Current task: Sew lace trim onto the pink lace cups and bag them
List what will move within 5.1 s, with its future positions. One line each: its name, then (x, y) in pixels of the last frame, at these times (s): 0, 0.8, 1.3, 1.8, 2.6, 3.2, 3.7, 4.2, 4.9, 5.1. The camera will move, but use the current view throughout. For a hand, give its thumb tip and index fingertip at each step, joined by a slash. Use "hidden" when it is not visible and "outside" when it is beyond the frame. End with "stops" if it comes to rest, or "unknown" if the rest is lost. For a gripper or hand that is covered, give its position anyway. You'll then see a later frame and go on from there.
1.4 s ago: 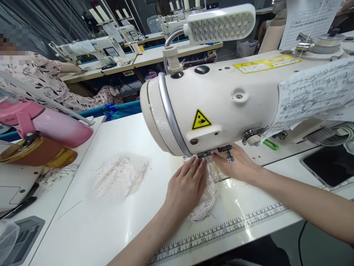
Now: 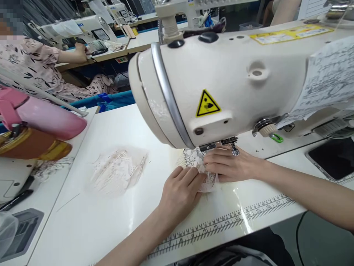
pale pink lace cup: (198, 167) (196, 165) (198, 165) (195, 163) (191, 160) (191, 159) stops
left hand: (200, 179)/(206, 179) (201, 181)/(206, 173) (205, 179)/(211, 167) (202, 180)/(205, 176) (192, 172)/(199, 167) (200, 172)/(206, 157) (202, 170)/(207, 155) (198, 170)/(203, 163) (192, 170)/(202, 154) (192, 170)/(200, 153)

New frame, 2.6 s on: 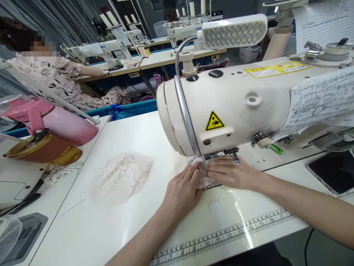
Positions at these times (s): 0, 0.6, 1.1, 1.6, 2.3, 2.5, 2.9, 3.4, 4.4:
left hand: (196, 180)/(202, 176) (203, 181)/(210, 166) (205, 179)/(210, 164) (202, 178)/(206, 172) (195, 178)/(205, 162) (196, 178)/(204, 162) (200, 179)/(206, 163) (205, 179)/(208, 163) (196, 177)/(204, 165)
right hand: (217, 170)/(209, 174) (220, 165)/(218, 169) unknown

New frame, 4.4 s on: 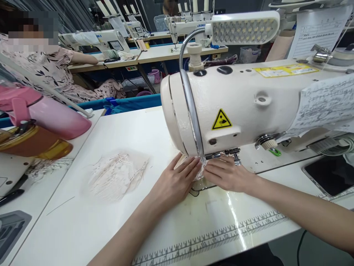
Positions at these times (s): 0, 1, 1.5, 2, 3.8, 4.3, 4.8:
pale pink lace cup: (194, 164) (188, 160) (184, 155) (180, 144) (181, 149) stops
pale pink lace cup: hidden hidden hidden hidden (119, 173) (121, 173) (138, 176)
left hand: (195, 176)/(203, 165) (200, 175)/(205, 163) (204, 175)/(207, 162) (203, 175)/(207, 163) (129, 178)/(132, 175) (129, 181)/(124, 180) (152, 184)/(154, 190)
right hand: (212, 170)/(205, 172) (218, 164)/(208, 167) unknown

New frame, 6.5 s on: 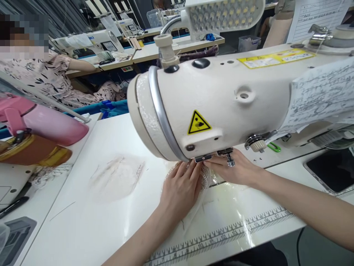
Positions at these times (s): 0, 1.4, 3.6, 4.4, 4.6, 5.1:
pale pink lace cup: (194, 188) (189, 175) (193, 172) (192, 174) (192, 172) (191, 169)
left hand: (200, 176)/(202, 161) (190, 177)/(201, 173) (193, 183)/(204, 167) (186, 181)/(198, 164) (191, 182)/(198, 164) (196, 182)/(200, 163)
right hand: (213, 163)/(205, 165) (216, 168)/(210, 175) (216, 163)/(207, 167) (211, 170)/(202, 174) (210, 169)/(206, 173) (211, 166)/(206, 165)

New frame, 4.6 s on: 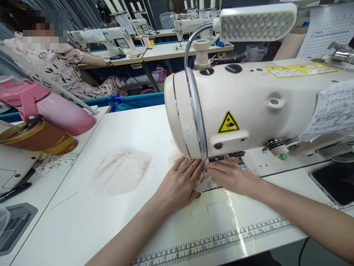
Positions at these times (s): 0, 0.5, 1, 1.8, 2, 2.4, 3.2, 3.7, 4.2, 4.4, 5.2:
pale pink lace cup: (199, 171) (198, 169) (197, 169) (193, 165) (190, 163) (186, 158) (187, 161) (189, 164) (193, 166) (193, 166) (181, 157)
left hand: (198, 182)/(205, 165) (202, 182)/(207, 163) (202, 180)/(206, 162) (193, 175)/(201, 174) (200, 182)/(204, 181) (203, 185)/(199, 189) (199, 186)/(208, 165) (198, 185)/(210, 165) (202, 184)/(209, 164) (205, 185)/(211, 165) (204, 181)/(210, 174)
right hand: (217, 170)/(212, 174) (219, 167)/(214, 166) (222, 163)/(215, 166) (221, 167)/(211, 170) (216, 174)/(211, 177) (211, 181)/(211, 187) (210, 187)/(208, 190) (213, 184)/(209, 188) (219, 176)/(215, 183) (223, 170)/(220, 179) (219, 171)/(216, 176)

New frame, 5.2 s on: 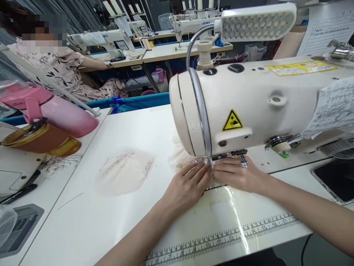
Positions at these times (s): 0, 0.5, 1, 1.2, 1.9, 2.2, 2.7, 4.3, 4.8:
left hand: (207, 180)/(212, 173) (203, 173)/(205, 170) (202, 172)/(207, 164) (202, 173)/(209, 162) (205, 172)/(210, 161) (204, 172)/(208, 161) (205, 172)/(208, 161) (132, 181)/(135, 184) unknown
right hand: (221, 169)/(219, 175) (218, 170)/(211, 175) (221, 166)/(215, 167) (220, 168)/(211, 167) (220, 158)/(211, 156) (218, 168)/(212, 163) (216, 171)/(211, 161) unknown

